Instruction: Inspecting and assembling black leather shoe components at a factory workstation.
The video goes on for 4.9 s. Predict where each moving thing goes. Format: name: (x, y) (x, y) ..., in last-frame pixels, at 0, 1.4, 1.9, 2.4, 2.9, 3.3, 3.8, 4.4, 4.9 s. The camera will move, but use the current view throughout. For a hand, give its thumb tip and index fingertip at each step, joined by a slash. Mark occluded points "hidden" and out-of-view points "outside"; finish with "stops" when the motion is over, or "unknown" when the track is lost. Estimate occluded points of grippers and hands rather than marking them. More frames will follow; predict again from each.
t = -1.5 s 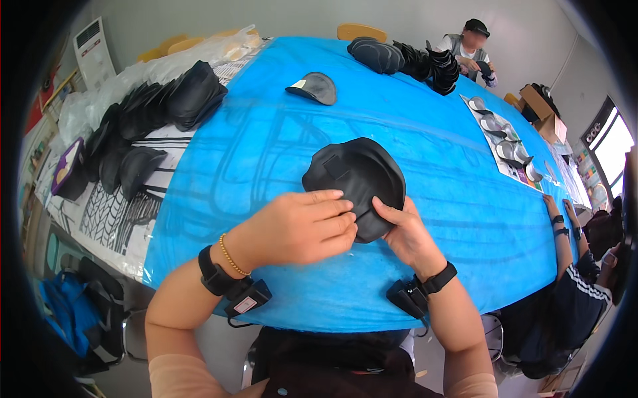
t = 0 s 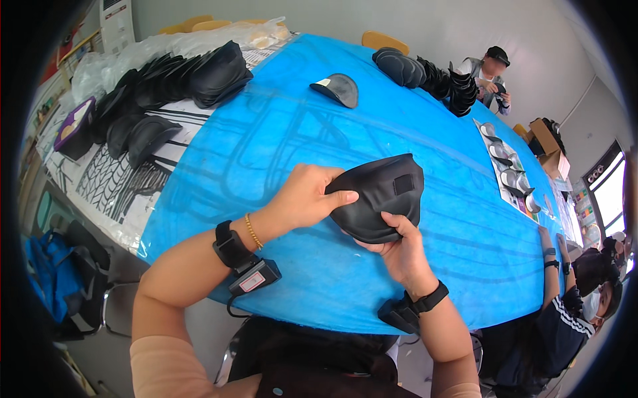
black leather shoe piece: (379, 197) (378, 202) (369, 201) (365, 206) (362, 212) (357, 206) (366, 191) (363, 206) (367, 205)
left hand: (355, 198)/(352, 179) (364, 189)/(347, 184) (367, 214)/(336, 136) (356, 196)/(342, 160) (359, 207)/(338, 147) (348, 181)/(332, 149) (343, 181)/(340, 169) (349, 186)/(348, 179) (353, 181)/(348, 182)
right hand: (386, 212)/(367, 200) (367, 229)/(350, 204) (360, 231)/(344, 208) (356, 239)/(340, 209) (344, 240)/(333, 231) (351, 238)/(336, 216) (378, 213)/(354, 196) (389, 198)/(374, 195) (398, 195)/(383, 191)

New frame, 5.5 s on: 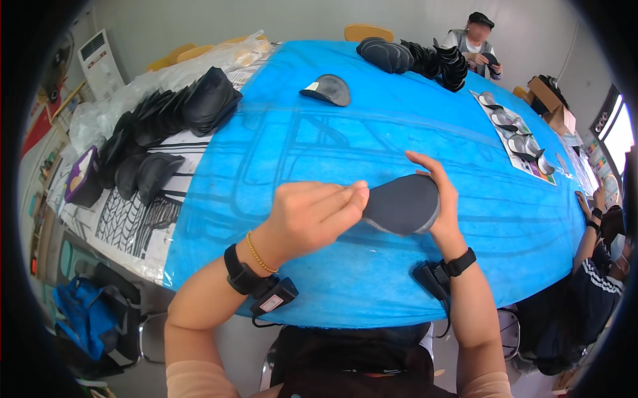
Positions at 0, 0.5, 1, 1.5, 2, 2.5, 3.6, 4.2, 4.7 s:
black leather shoe piece: (401, 204) (401, 220) (389, 215) (382, 190) (383, 167) (361, 196) (372, 190) (368, 179) (362, 178)
left hand: (354, 196)/(354, 193) (370, 232)/(381, 229) (356, 198)/(371, 154) (334, 180)/(358, 150) (315, 144)/(332, 149) (340, 167)/(327, 187) (350, 162)/(341, 180) (362, 168)/(351, 168) (350, 153)/(333, 167)
right hand: (410, 185)/(415, 153) (405, 196)/(400, 178) (411, 189)/(410, 171) (425, 173)/(402, 164) (412, 181)/(396, 192) (386, 218)/(369, 205) (404, 195)/(388, 195) (395, 201)/(383, 194) (392, 197)/(384, 218)

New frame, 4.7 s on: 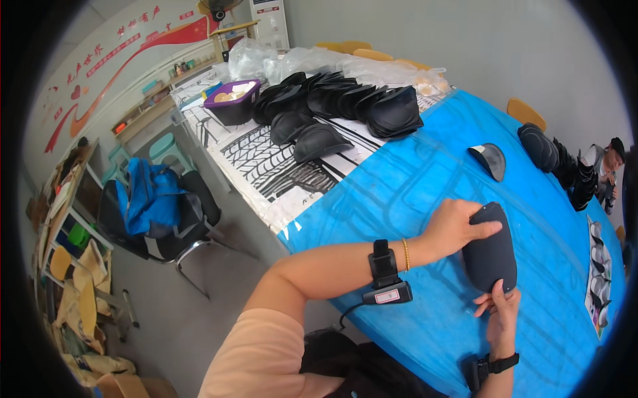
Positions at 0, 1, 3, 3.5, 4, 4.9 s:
black leather shoe piece: (490, 249) (499, 258) hidden hidden (489, 228) (478, 230)
left hand: (497, 224)/(476, 227) (490, 246)/(476, 245) unknown
right hand: (501, 276)/(483, 289) (525, 271)/(510, 268) (487, 228)/(485, 216) (503, 256)/(497, 248) (510, 243)/(499, 241) (506, 235)/(491, 240)

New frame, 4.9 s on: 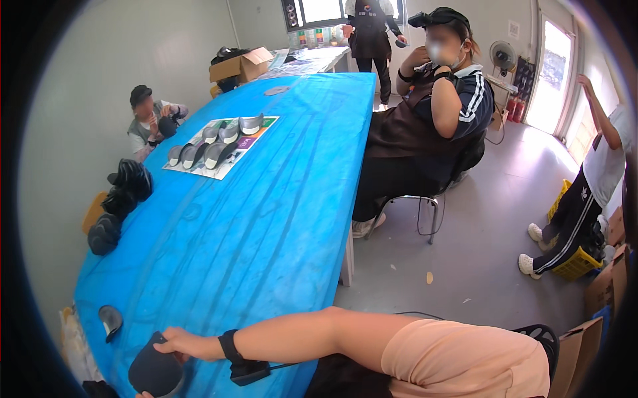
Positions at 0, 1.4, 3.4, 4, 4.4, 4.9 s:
black leather shoe piece: (157, 368) (169, 381) (169, 376) (165, 380) (178, 377) hidden
left hand: (142, 391)/(153, 393) outside/(151, 388) outside/(156, 392) (168, 397)/outside (183, 390)/(182, 392) unknown
right hand: (151, 341)/(161, 351) (159, 361)/(169, 367) (155, 354)/(167, 360) (167, 371)/(171, 367) (166, 360)/(157, 355) (169, 320)/(166, 321)

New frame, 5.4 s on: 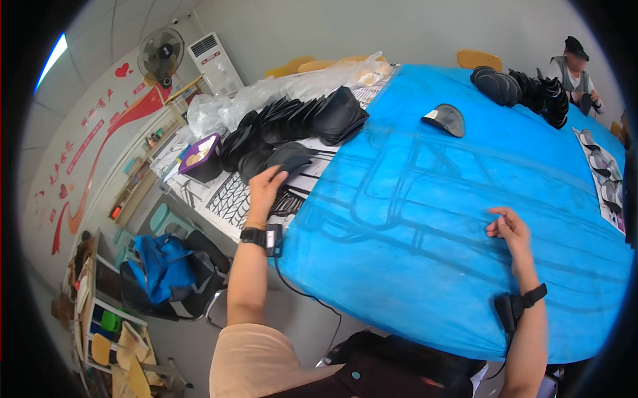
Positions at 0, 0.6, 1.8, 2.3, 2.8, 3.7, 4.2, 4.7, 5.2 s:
black leather shoe piece: (289, 159) (255, 144) (255, 150) (257, 155) (253, 160) stops
gray shoe piece with cream patch: (445, 120) (445, 120) (445, 120) (445, 120) (445, 120) (452, 129) (510, 235) (501, 269) (504, 288)
left hand: (287, 175)/(283, 168) (258, 171)/(261, 155) (257, 160)/(251, 156) (264, 164)/(254, 161) (357, 157)/(355, 154) (437, 131)/(440, 132) (494, 230)/(491, 204) (472, 355)/(506, 343) (462, 365)/(477, 368)
right hand: (499, 217)/(490, 212) (499, 223)/(491, 217) (494, 224)/(487, 219) (483, 222)/(477, 213) (516, 249)/(509, 242) (526, 242)/(517, 239) (544, 234)/(526, 225) (538, 249)/(517, 248) (537, 265)/(521, 268)

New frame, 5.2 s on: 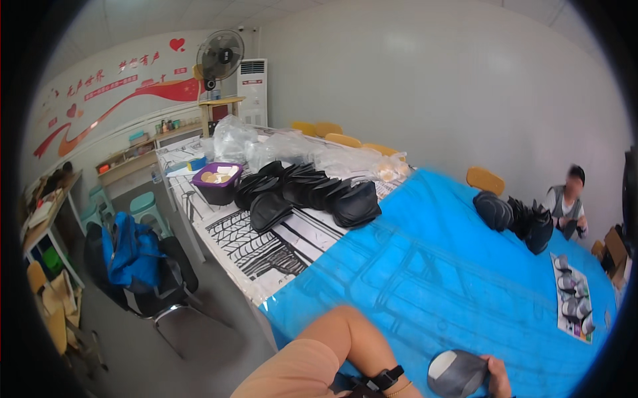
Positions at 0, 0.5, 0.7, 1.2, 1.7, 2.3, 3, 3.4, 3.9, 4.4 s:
left hand: outside outside outside (462, 394)/(478, 392) (477, 375)/(490, 369) (473, 397)/(481, 393) outside outside outside outside
right hand: (491, 358)/(476, 360) (490, 360)/(472, 364) (495, 356)/(473, 360) (490, 357)/(472, 361) (490, 356)/(472, 359) (489, 360)/(471, 366) (482, 353)/(460, 356) stops

